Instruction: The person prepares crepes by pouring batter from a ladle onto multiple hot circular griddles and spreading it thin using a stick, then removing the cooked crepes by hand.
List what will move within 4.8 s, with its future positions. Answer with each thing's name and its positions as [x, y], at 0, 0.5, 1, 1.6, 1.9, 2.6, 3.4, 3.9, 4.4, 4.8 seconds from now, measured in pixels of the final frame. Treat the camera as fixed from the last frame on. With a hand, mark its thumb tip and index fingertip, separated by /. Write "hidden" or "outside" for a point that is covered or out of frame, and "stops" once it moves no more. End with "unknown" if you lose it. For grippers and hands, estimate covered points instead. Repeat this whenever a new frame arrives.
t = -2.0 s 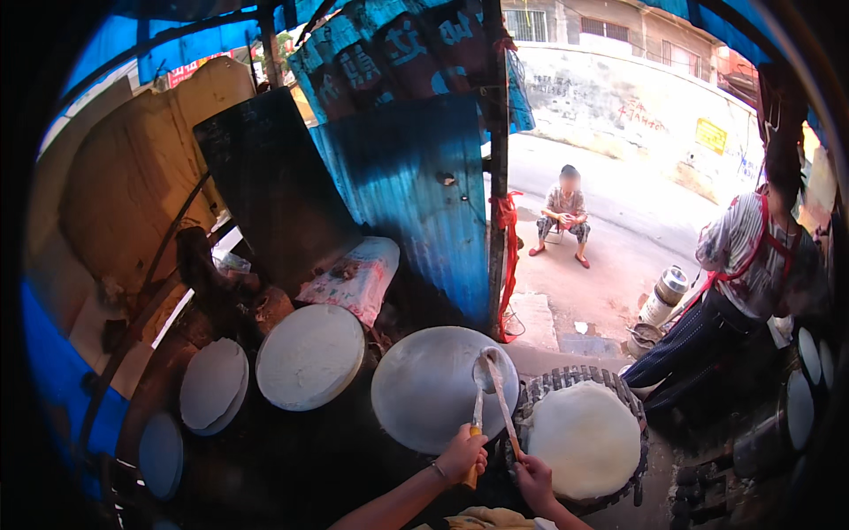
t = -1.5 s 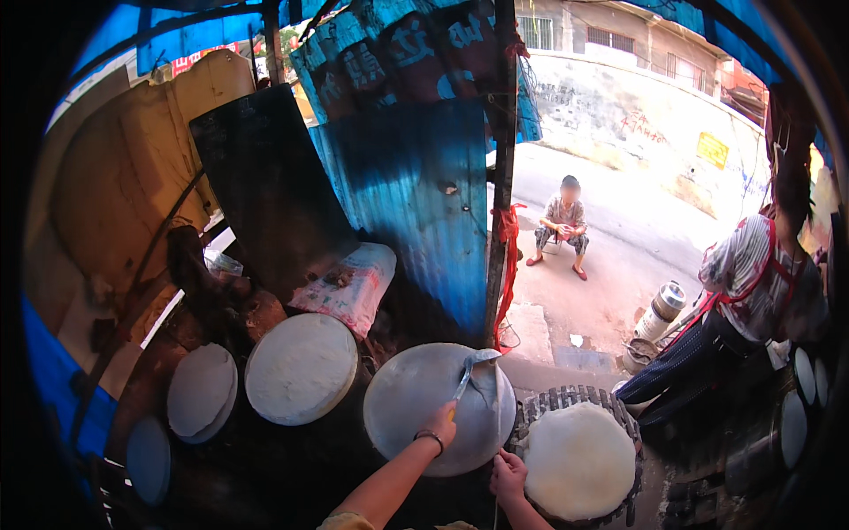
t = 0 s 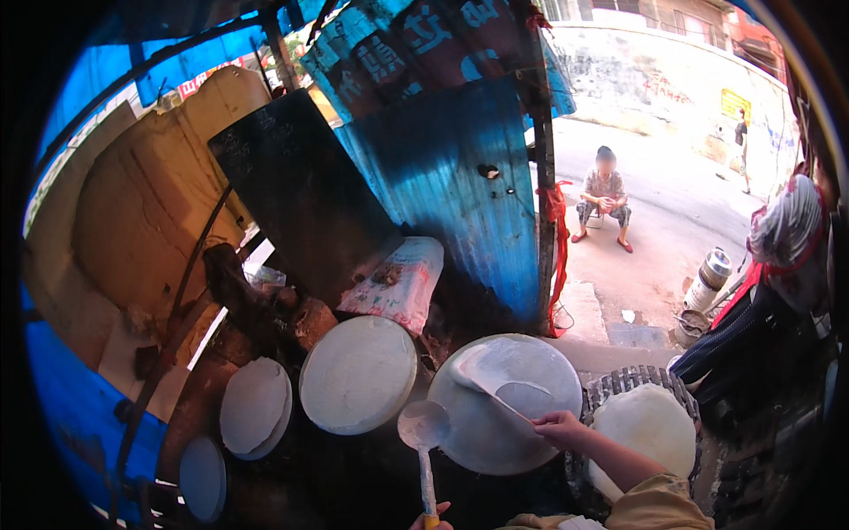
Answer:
metal ladle with yellow handle: [424, 461] [379, 473] [386, 452] [377, 476] [396, 478] outside outside outside outside [397, 529]
long flat wooden spreading stick: [511, 408] [531, 392] [515, 399] [526, 416] [524, 433] [461, 451] [499, 478] [546, 468] [578, 430] [573, 418]
left hand: [443, 525]/[445, 509] outside/[421, 516] [429, 518]/[420, 501] [430, 529]/[419, 511] [444, 528]/[434, 508] outside outside outside outside outside
right hand: [543, 423]/[540, 420] [561, 404]/[557, 402] [554, 408]/[550, 407] [575, 407]/[569, 407] [574, 427]/[568, 428] [479, 475]/[473, 466] [501, 493]/[496, 493] [551, 486]/[547, 489] [579, 455]/[575, 450] [585, 449]/[585, 435]

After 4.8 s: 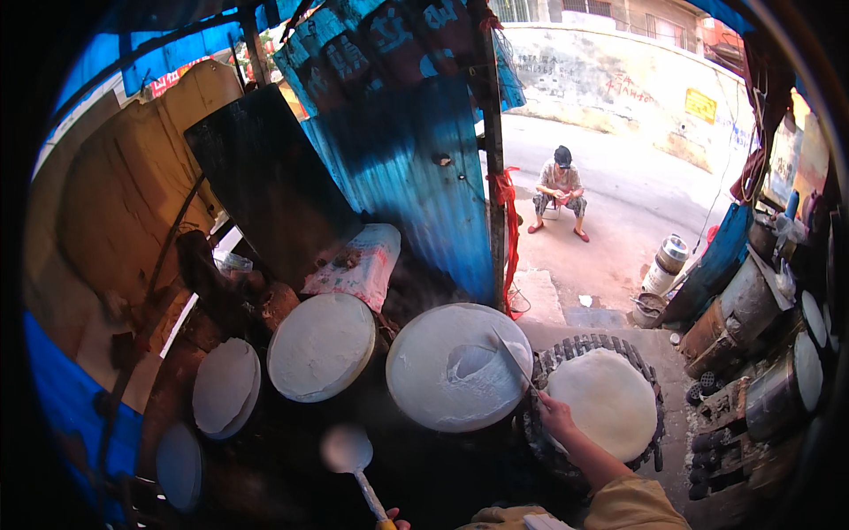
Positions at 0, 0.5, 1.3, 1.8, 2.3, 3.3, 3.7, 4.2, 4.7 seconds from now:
metal ladle with yellow handle: [363, 484] [384, 478] [376, 458] [452, 404] [440, 417] [342, 492] [314, 509] outside [248, 500]
long flat wooden spreading stick: [527, 379] [486, 395] [507, 382] [512, 408] [470, 416] [553, 353] [433, 431] [495, 412] [394, 409]
left hand: [394, 526]/[396, 511] [414, 525]/[412, 506] [406, 513]/[408, 491] [486, 425]/[473, 422] [467, 437]/[467, 436] [363, 522]/[367, 512] outside/[337, 527] outside [278, 517]/[274, 510]
right hand: [541, 408]/[541, 395] [493, 414]/[493, 405] [519, 399]/[514, 391] [515, 433]/[514, 422] [488, 433]/[481, 425] [553, 367]/[553, 359] [474, 448]/[469, 437] [505, 424]/[507, 416] [412, 430]/[410, 421]

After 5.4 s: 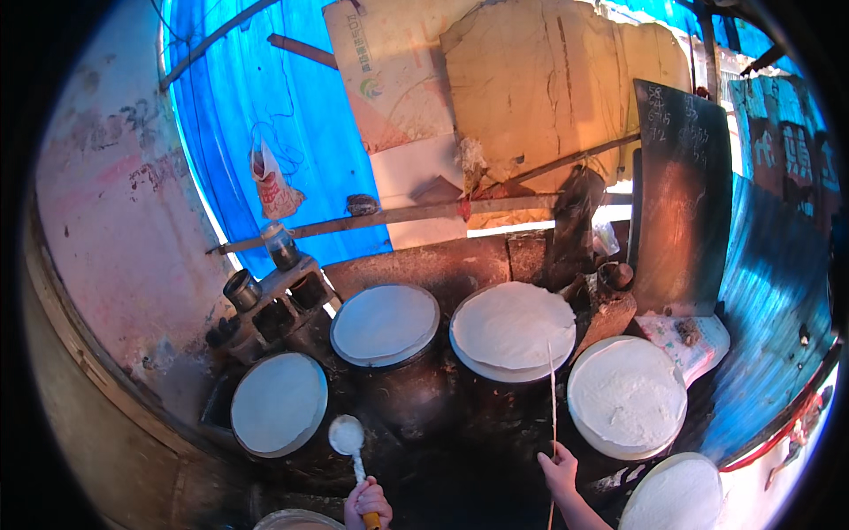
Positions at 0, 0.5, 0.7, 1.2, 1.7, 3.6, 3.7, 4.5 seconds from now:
metal ladle with yellow handle: [358, 466] [318, 456] [313, 436] [346, 385] [422, 399] outside outside outside
long flat wooden spreading stick: [554, 431] [441, 328] [431, 318] [503, 247] [714, 328] [576, 491] [551, 497] outside
thin round crepe: [513, 326] [513, 326] [516, 330] [540, 309] [633, 443] hidden hidden hidden
left hand: [366, 482]/[360, 492] [332, 488]/[335, 483] [337, 478]/[340, 471] [358, 430]/[364, 422] [414, 436]/[420, 433] outside outside outside
right hand: [542, 453]/[547, 444] [453, 371]/[472, 363] [445, 348]/[463, 342] [520, 306]/[523, 307] [700, 408]/[698, 418] outside/[568, 529] outside/[550, 527] outside

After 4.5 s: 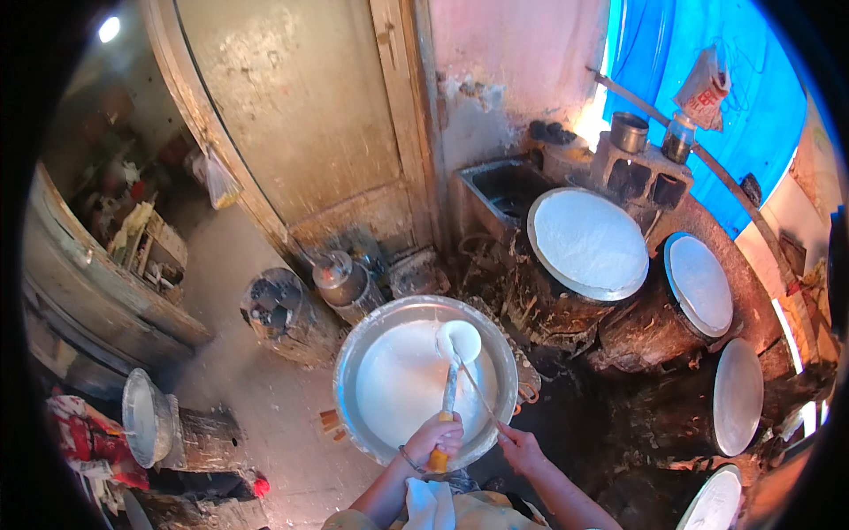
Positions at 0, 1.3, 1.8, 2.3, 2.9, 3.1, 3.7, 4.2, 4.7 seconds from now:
metal ladle with yellow handle: [451, 387] [454, 384] [719, 385] [741, 433] [749, 402] [749, 382] [732, 355] [717, 358] [722, 353]
long flat wooden spreading stick: [486, 405] [502, 382] [703, 413] [709, 457] [717, 435] [721, 437] [726, 429] [743, 418] [736, 392]
left hand: [459, 424]/[459, 420] [448, 425]/[456, 418] [697, 420]/[698, 417] [728, 447]/[734, 435] [732, 401]/[739, 401] [737, 385]/[739, 385] [719, 370]/[724, 357] [703, 375]/[697, 379] [704, 379]/[696, 386]
right hand: [498, 438]/[498, 427] [524, 433]/[525, 420] [674, 456]/[683, 449] [698, 462]/[698, 462] [712, 434]/[710, 435] [719, 434]/[716, 434] [728, 424]/[726, 425] [736, 432]/[733, 432] [730, 425]/[729, 422]

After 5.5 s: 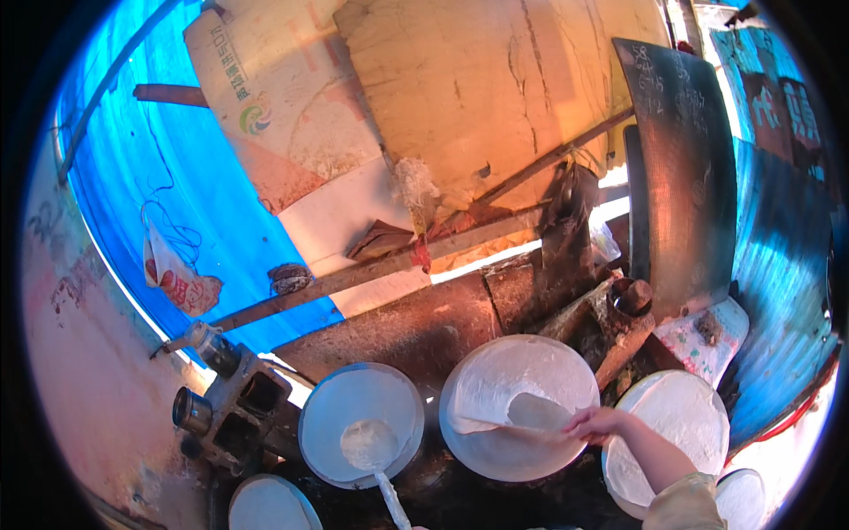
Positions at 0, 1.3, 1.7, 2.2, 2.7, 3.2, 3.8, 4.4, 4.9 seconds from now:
metal ladle with yellow handle: [386, 488] [428, 504] outside outside outside outside outside [451, 503] [503, 472]
long flat wooden spreading stick: [531, 432] [573, 429] [509, 453] [535, 491] [569, 476] [582, 449] [566, 475] [559, 481] [548, 470]
left hand: outside outside outside outside outside outside outside outside [529, 490]/[522, 492]
right hand: [571, 435]/[566, 435] [610, 426]/[604, 426] [533, 473]/[525, 466] [533, 501]/[533, 509] [570, 491]/[565, 497] [576, 451]/[571, 453] [562, 482]/[568, 468] [571, 500]/[562, 489] [550, 481]/[547, 468]

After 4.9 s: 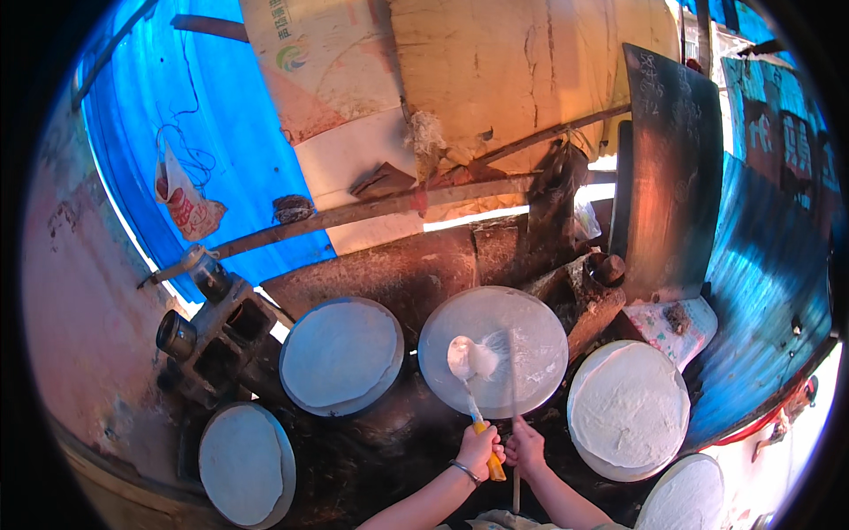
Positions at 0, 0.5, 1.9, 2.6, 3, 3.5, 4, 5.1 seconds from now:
metal ladle with yellow handle: [474, 405] [444, 382] [399, 471] [357, 477] outside outside outside hidden
long flat wooden spreading stick: [515, 413] [533, 381] [555, 399] [473, 421] [359, 451] [289, 416] [247, 415] hidden
thin round crepe: [244, 465] [244, 465] [244, 465] [244, 465] [244, 465] [239, 465] [205, 487] hidden
left hand: [497, 426]/[491, 428] [442, 402]/[447, 399] [398, 515]/[404, 511] [376, 509]/[378, 502] outside outside outside outside
right hand: [516, 424]/[514, 413] [529, 394]/[526, 384] [552, 408]/[553, 407] [484, 447]/[475, 435] [371, 477]/[380, 483] [286, 436]/[295, 435] [256, 456]/[263, 459] unknown

